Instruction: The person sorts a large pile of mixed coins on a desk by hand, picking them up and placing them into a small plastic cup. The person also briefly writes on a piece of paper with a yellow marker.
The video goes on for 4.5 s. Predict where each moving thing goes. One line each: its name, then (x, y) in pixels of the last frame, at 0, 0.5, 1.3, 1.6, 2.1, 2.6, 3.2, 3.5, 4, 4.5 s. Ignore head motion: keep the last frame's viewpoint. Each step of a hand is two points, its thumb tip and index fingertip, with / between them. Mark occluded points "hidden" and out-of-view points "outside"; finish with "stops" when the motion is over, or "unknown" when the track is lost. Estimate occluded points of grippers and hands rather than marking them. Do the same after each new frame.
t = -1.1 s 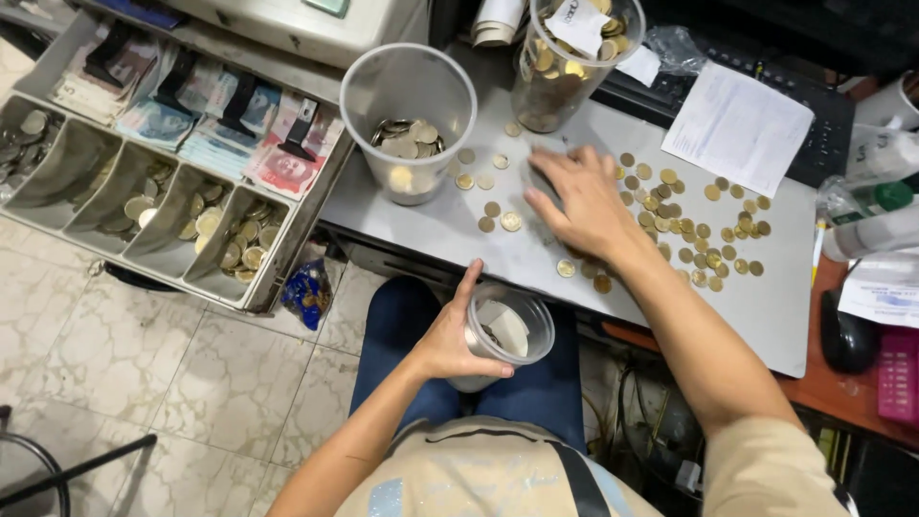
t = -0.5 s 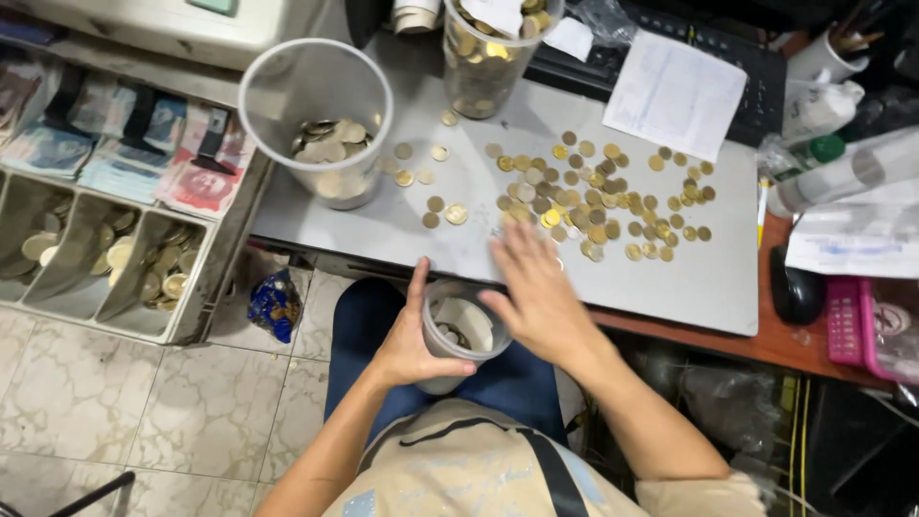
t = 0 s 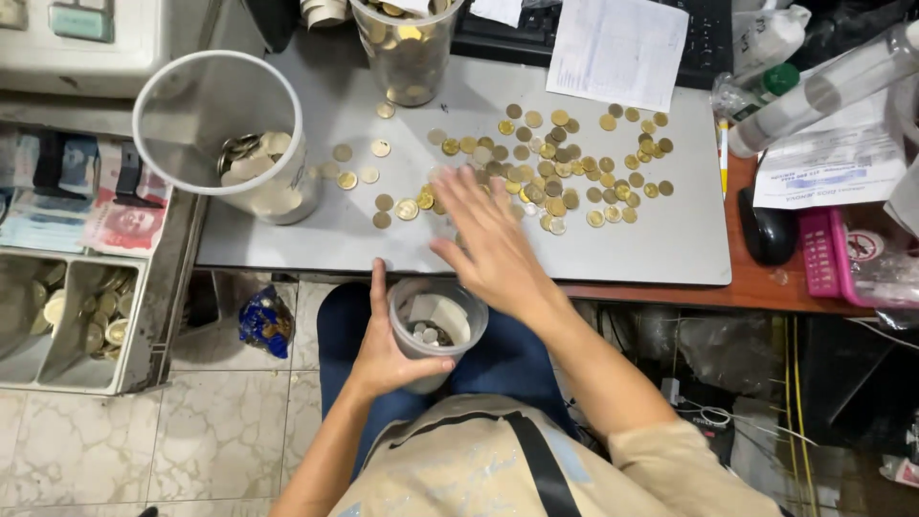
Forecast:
small clear plastic cup: (434, 326) (477, 328) (485, 320) (481, 324) (481, 323) (476, 324) (474, 325) (464, 331) (421, 327) (398, 315)
pile of mixed loose coins: (557, 169) (534, 169) (534, 169) (534, 169) (538, 168) stops
left hand: (458, 370)/(377, 259) (491, 381)/(431, 260) (498, 374)/(448, 253) (493, 376)/(446, 258) (490, 377)/(448, 257) (484, 373)/(452, 256) (486, 378)/(457, 256) (478, 384)/(442, 260) (441, 382)/(380, 269) (428, 361)/(351, 257)
right hand: (431, 246)/(437, 186) (511, 278)/(522, 231) (490, 331)/(493, 276) (481, 325)/(483, 263) (458, 263)/(457, 193) (469, 206)/(482, 145) (444, 162)/(454, 127) (391, 224)/(386, 180) (410, 250)/(402, 199) (402, 320)/(384, 272)

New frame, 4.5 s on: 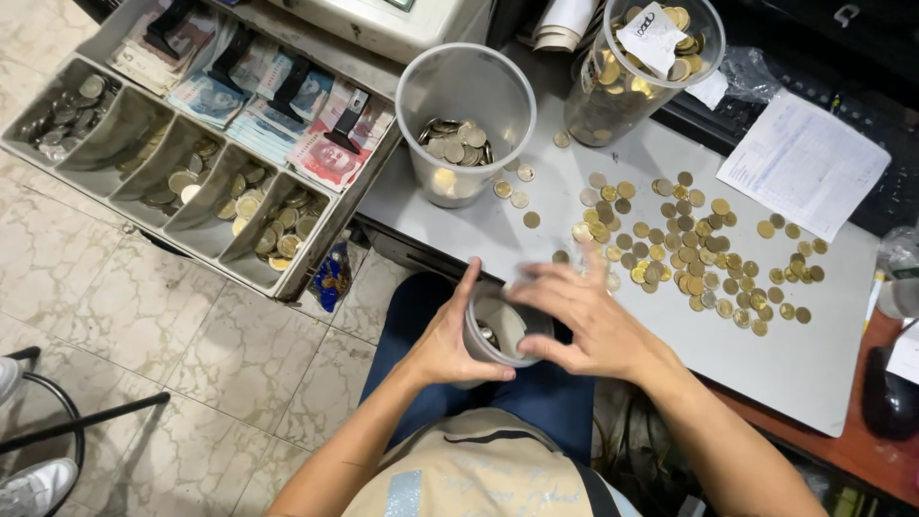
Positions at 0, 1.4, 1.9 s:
small clear plastic cup: (501, 327) (505, 333) (507, 346)
left hand: (512, 382)/(479, 257) (514, 386)/(476, 261) (515, 404)/(474, 273)
right hand: (515, 337)/(513, 285) (514, 314)/(528, 266) (547, 354)/(562, 292)

